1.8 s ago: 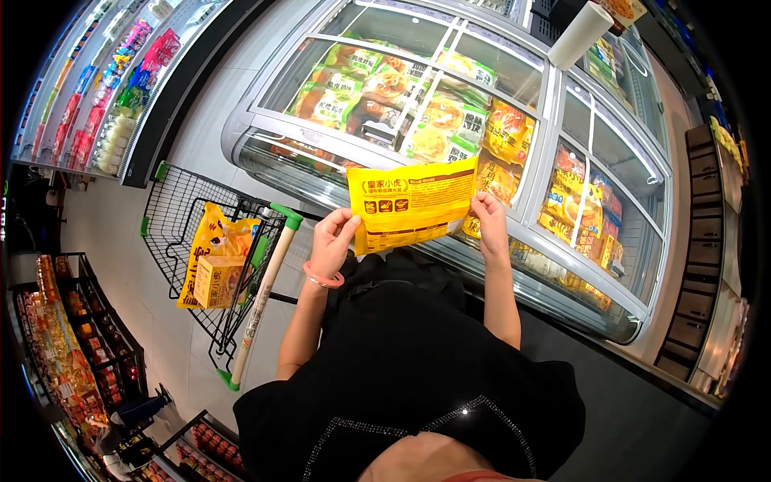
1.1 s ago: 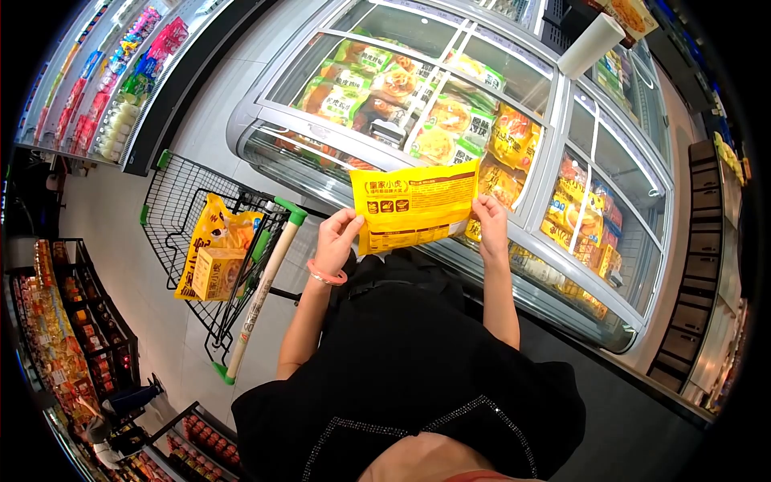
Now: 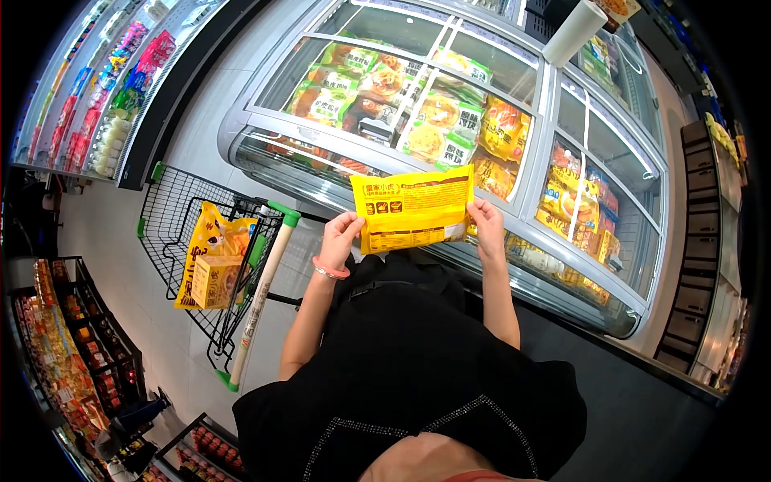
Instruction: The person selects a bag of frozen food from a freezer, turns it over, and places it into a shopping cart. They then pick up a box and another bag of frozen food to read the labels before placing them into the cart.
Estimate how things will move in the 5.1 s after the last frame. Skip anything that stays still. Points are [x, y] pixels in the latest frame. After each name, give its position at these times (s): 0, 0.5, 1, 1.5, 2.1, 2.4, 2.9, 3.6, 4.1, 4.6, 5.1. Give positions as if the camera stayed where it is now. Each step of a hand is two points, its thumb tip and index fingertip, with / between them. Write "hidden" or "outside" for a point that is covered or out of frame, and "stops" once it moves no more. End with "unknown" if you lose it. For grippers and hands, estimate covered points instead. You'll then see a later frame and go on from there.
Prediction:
yellow frozen food bag: [413, 210] [411, 224] [404, 230] [392, 224] [388, 212] [391, 205] [397, 187] [402, 182] [397, 187] [396, 199] [391, 208]
right hand: [469, 204]/[466, 204] [466, 216]/[463, 218] [459, 223]/[456, 225] [448, 218]/[445, 219] [441, 207]/[439, 208] [443, 202]/[441, 203] [447, 186]/[445, 187] [449, 184]/[446, 185] [444, 189]/[442, 191] [442, 201]/[440, 202] [435, 208]/[434, 208]

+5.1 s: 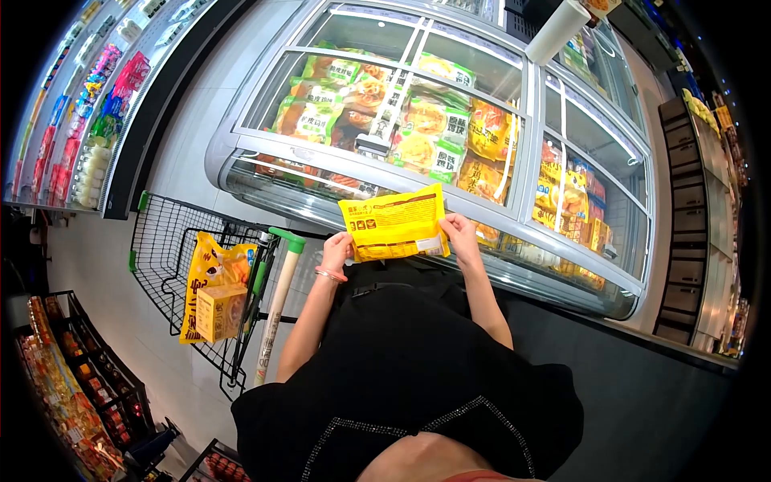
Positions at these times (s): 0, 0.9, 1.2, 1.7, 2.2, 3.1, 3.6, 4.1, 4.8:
yellow frozen food bag: [395, 224] [396, 246] [396, 254] [379, 256] [380, 229] [369, 222] [351, 212] [335, 215] [303, 240]
left hand: [352, 233]/[354, 240] [356, 254]/[361, 257] [354, 261]/[360, 263] [339, 265]/[343, 269] [329, 245]/[334, 246] [319, 241]/[324, 240] [289, 234]/[295, 232] [272, 241]/[277, 240] [241, 270]/[248, 272]
right hand: [440, 220]/[439, 221] [439, 240]/[438, 242] [437, 249]/[435, 250] [424, 250]/[423, 251] [435, 216]/[434, 218] [424, 206]/[422, 209] [422, 202]/[421, 202] [411, 202]/[412, 202] [386, 216]/[385, 216]

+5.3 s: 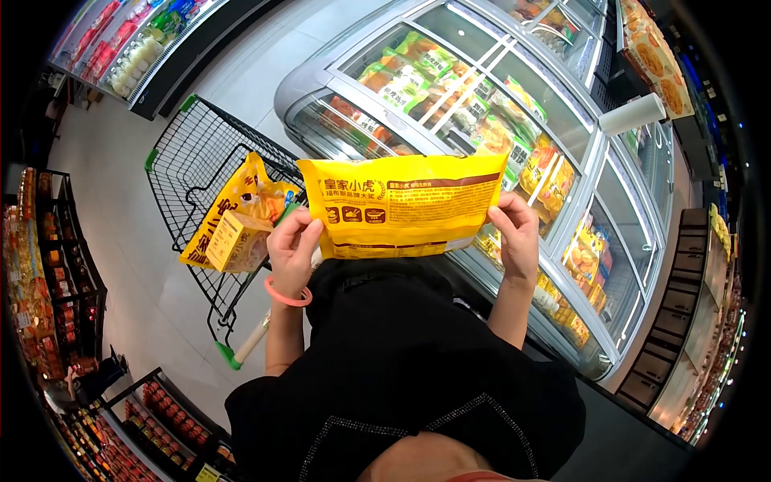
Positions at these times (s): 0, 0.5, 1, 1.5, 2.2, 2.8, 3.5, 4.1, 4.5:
yellow frozen food bag: [402, 206] [393, 201] [390, 199] [392, 201] [387, 205] [392, 209] [396, 209] [405, 201] [410, 195]
left hand: [318, 224]/[319, 227] [312, 221]/[313, 225] [310, 218]/[311, 224] [313, 217]/[316, 222] [312, 217]/[318, 221] [319, 216]/[326, 221] [332, 215]/[341, 218] [341, 208]/[349, 210] [348, 204]/[356, 205]
right hand: [492, 208]/[489, 207] [483, 200]/[481, 198] [479, 200]/[476, 199] [477, 203]/[475, 202] [470, 203]/[467, 204] [469, 209]/[467, 209] [465, 207]/[462, 208] [470, 201]/[468, 200] [473, 194]/[471, 193]

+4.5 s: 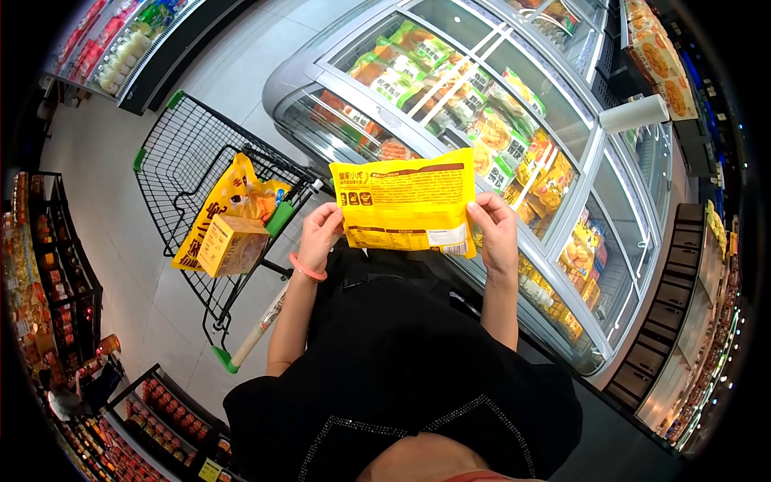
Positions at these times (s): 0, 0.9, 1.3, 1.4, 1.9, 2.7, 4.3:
yellow frozen food bag: [405, 204] [418, 200] [420, 207] [421, 207] [428, 206] [432, 206] [427, 223]
left hand: [340, 211]/[348, 211] [354, 206]/[363, 206] [358, 208]/[368, 208] [359, 207]/[370, 207] [365, 207]/[375, 206] [371, 208]/[380, 205] [369, 224]/[379, 220]
right hand: [471, 205]/[468, 203] [479, 204]/[477, 204] [480, 211]/[478, 212] [481, 213]/[479, 213] [486, 212]/[484, 212] [488, 212]/[486, 211] [481, 228]/[479, 228]

